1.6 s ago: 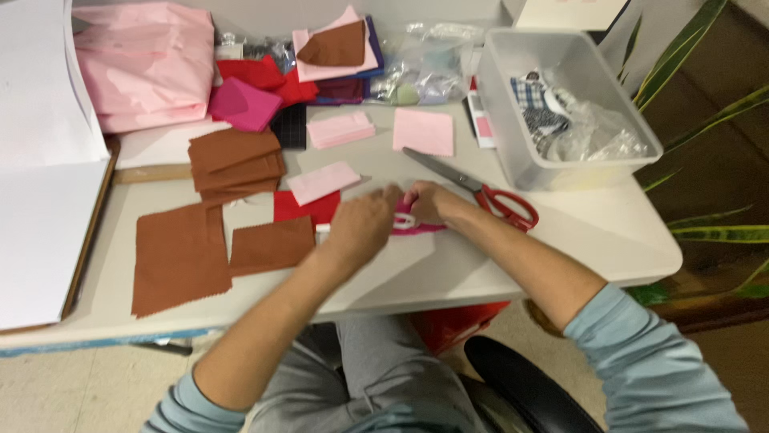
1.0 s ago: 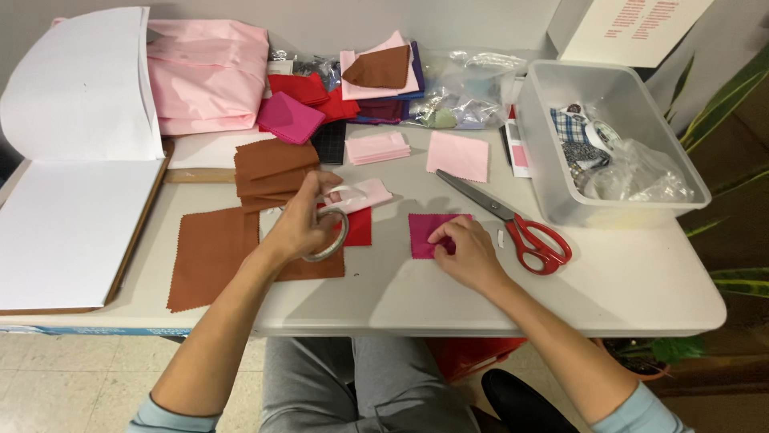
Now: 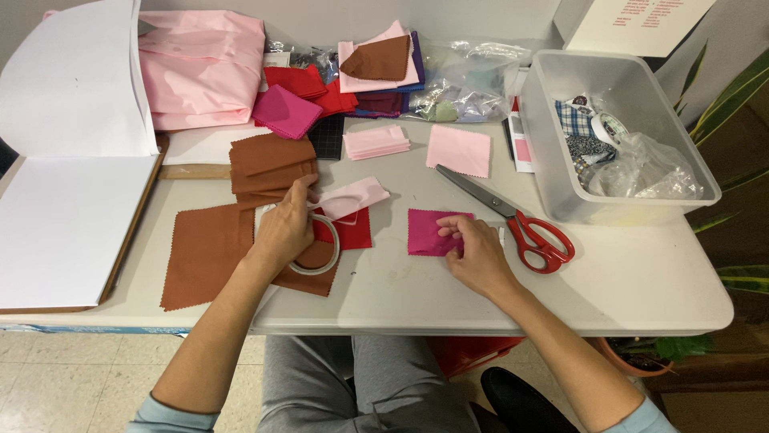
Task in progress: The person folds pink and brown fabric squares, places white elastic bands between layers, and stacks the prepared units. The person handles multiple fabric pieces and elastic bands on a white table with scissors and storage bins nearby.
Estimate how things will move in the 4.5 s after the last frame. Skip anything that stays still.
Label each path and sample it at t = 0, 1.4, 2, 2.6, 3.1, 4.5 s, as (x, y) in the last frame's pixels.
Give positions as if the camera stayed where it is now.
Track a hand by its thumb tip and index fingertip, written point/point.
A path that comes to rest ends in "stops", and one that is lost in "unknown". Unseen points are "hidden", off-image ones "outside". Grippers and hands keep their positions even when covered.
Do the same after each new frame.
left hand: (304, 222)/(312, 178) (425, 257)/(423, 242) (426, 257)/(425, 240) (411, 242)/(419, 229) (410, 226)/(408, 200) (440, 263)/(436, 239)
right hand: (454, 255)/(440, 227) (464, 248)/(458, 241) (460, 255)/(451, 244) (459, 242)/(468, 213) (461, 227)/(472, 210) (460, 233)/(472, 210)

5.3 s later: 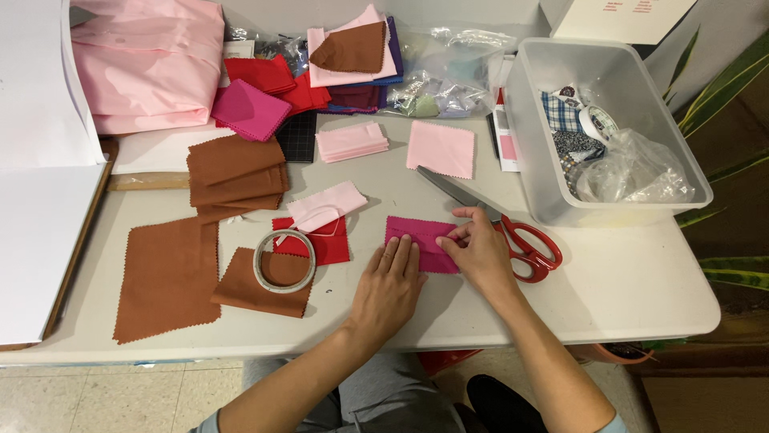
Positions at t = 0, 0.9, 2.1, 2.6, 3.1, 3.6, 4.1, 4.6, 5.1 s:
magenta fabric swatch: (422, 238) (423, 239) (361, 163) (367, 167) (367, 166) (396, 160) (408, 151) (416, 144) (366, 180)
folded light pink fabric swatch: (327, 206) (327, 206) (327, 206) (327, 206) (327, 206) (336, 197) (330, 150) (365, 189) (359, 198)
left hand: (425, 275)/(417, 247) (405, 261)/(383, 234) (335, 166)/(317, 158) (338, 185)/(334, 156) (335, 185)/(326, 148) (351, 214)/(340, 192) (328, 172)/(334, 166) (343, 200)/(340, 192) (318, 211)/(319, 188)
right hand: (442, 241)/(454, 216) (462, 257)/(461, 237) (395, 173)/(391, 170) (383, 180)/(388, 148) (383, 179)/(391, 143) (415, 166)/(424, 137) (424, 162)/(440, 132) (432, 163)/(450, 134) (384, 185)/(384, 162)

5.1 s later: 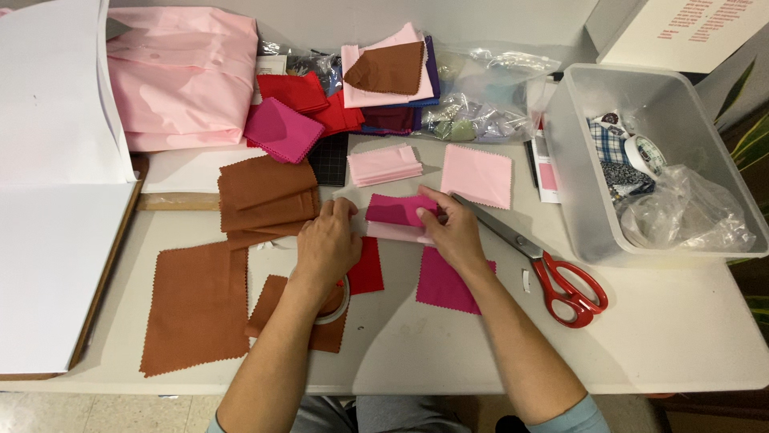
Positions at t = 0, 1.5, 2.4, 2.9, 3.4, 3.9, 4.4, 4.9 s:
magenta fabric swatch: (401, 210) (466, 188) (409, 221) (401, 229) stops
folded light pink fabric swatch: (395, 231) (390, 182) (407, 200) (400, 209) stops
left hand: (350, 239)/(351, 215) (375, 199)/(381, 190) (373, 230)/(401, 209) (344, 224)/(360, 218) (361, 225)/(368, 214) (364, 228)/(370, 225) (371, 231)/(371, 224) (383, 226)/(390, 218)
right hand: (421, 217)/(421, 191) (492, 194)/(515, 161) (436, 217)/(453, 183) (438, 221)/(426, 214) (429, 222)/(420, 220) (448, 220)/(441, 204) (431, 225)/(426, 222) (419, 240)/(418, 236)

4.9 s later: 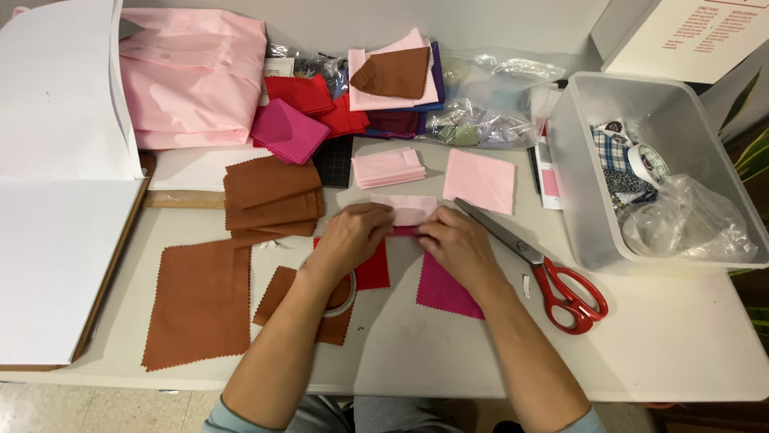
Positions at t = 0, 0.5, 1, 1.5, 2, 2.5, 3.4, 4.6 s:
folded light pink fabric swatch: (406, 209) (409, 201) (415, 210) (427, 203) (412, 207) stops
left hand: (386, 227)/(393, 219) (381, 205)/(388, 206) (387, 198)/(396, 196) (399, 193)/(406, 196) (375, 215)/(389, 219) (371, 215)/(384, 219) (375, 225)/(386, 207) (375, 229)/(388, 223)
right hand: (422, 241)/(421, 237) (420, 237)/(420, 234) (457, 197)/(468, 200) (442, 195)/(452, 183) (433, 215)/(441, 194) (431, 217)/(442, 196) (434, 214)/(448, 191) (428, 248)/(428, 220)

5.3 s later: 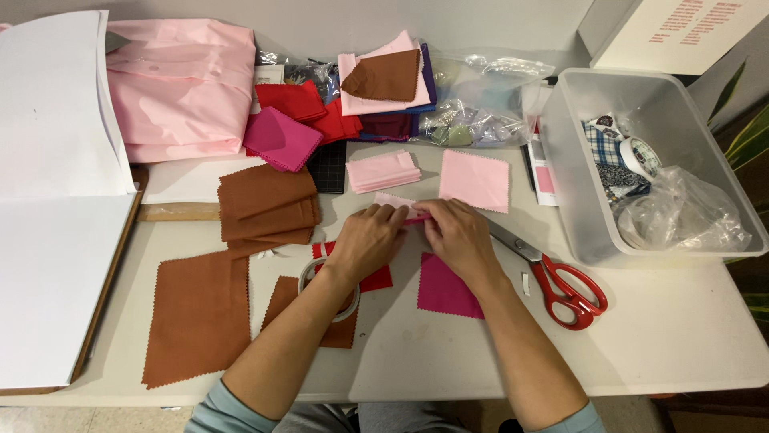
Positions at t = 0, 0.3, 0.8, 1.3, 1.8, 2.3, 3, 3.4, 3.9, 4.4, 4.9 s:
magenta fabric swatch: (413, 220) (380, 194) (383, 197) (383, 197) (380, 196) (382, 196) (383, 196) (389, 203) stops
folded light pink fabric swatch: (400, 204) (404, 182) (411, 189) (412, 189) (409, 188) (411, 189) (412, 192) (419, 198) stops
left hand: (399, 233)/(402, 214) (390, 205)/(393, 203) (398, 201)/(398, 193) (397, 200)/(396, 191) (395, 197)/(395, 189) (394, 199)/(394, 190) (396, 200)/(396, 190) (403, 207)/(405, 201) (404, 210)/(408, 207) (405, 211)/(406, 207) (400, 208)/(401, 202)
right hand: (429, 221)/(416, 208) (434, 196)/(465, 163) (404, 222)/(437, 176) (405, 219)/(412, 185) (418, 214)/(439, 167) (421, 209)/(430, 170) (422, 208)/(421, 177) (431, 198)/(448, 169) (452, 189)/(446, 176) (447, 190)/(443, 186) (428, 200)/(459, 174)

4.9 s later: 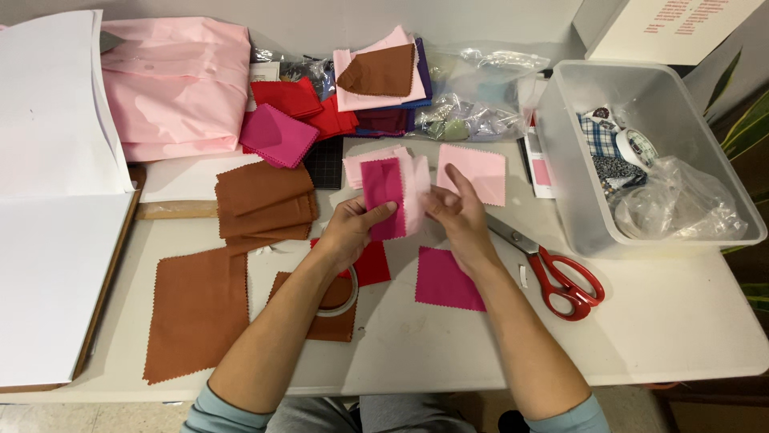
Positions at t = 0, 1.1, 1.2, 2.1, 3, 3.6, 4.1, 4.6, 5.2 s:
roll of white double-sided tape: (329, 285) (329, 285) (329, 285) (327, 286) (289, 303) (277, 320) (286, 330) (344, 353) (364, 348)
magenta fabric swatch: (383, 198) (410, 228) (406, 228) (390, 240) stops
folded light pink fabric swatch: (413, 195) (398, 202) (398, 205) (391, 210) stops
left hand: (395, 203)/(396, 198) (389, 216)/(392, 221) (383, 218)/(385, 221) (343, 322)/(332, 295) (291, 341)/(287, 337) (281, 360)/(283, 356) (281, 374)/(290, 367) (316, 391)/(321, 386) (346, 390)/(344, 391)
right hand: (422, 195)/(453, 169) (435, 208)/(419, 204) (439, 203)/(423, 198) (392, 271)/(389, 255) (485, 318)/(475, 306) (433, 321)/(423, 310) (346, 296)/(338, 267) (440, 291)/(430, 273) (450, 281)/(447, 286)

